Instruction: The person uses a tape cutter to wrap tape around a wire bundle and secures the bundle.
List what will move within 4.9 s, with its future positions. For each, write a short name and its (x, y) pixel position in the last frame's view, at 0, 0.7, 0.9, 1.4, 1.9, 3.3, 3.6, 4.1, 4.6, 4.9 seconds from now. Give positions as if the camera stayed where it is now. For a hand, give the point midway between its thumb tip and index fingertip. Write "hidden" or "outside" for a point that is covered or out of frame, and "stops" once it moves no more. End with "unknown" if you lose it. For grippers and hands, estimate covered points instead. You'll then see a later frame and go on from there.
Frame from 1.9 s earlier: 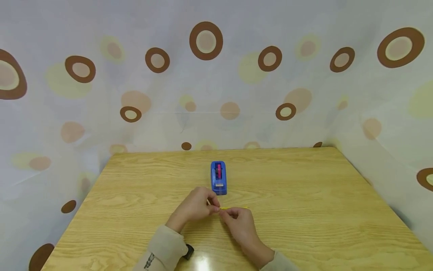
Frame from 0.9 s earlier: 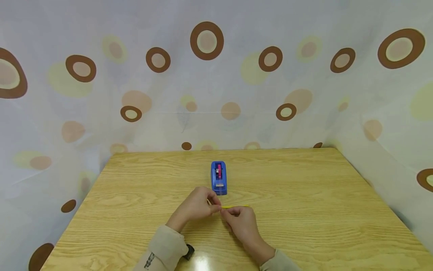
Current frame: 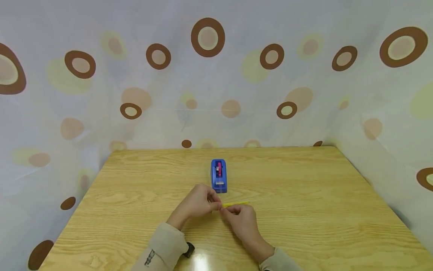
right hand: (226, 208) (226, 208) (226, 209) (226, 212) (228, 210) (230, 186) (230, 186) (230, 190) (231, 197) (230, 199)

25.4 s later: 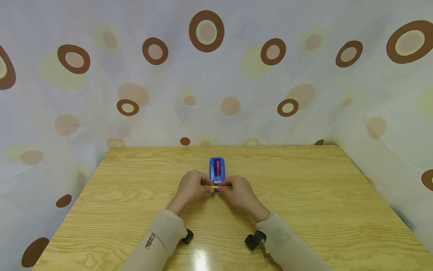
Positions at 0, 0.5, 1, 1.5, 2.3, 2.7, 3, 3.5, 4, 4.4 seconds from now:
left hand: (219, 186) (219, 186) (219, 185) (219, 181) (221, 175) (221, 178) stops

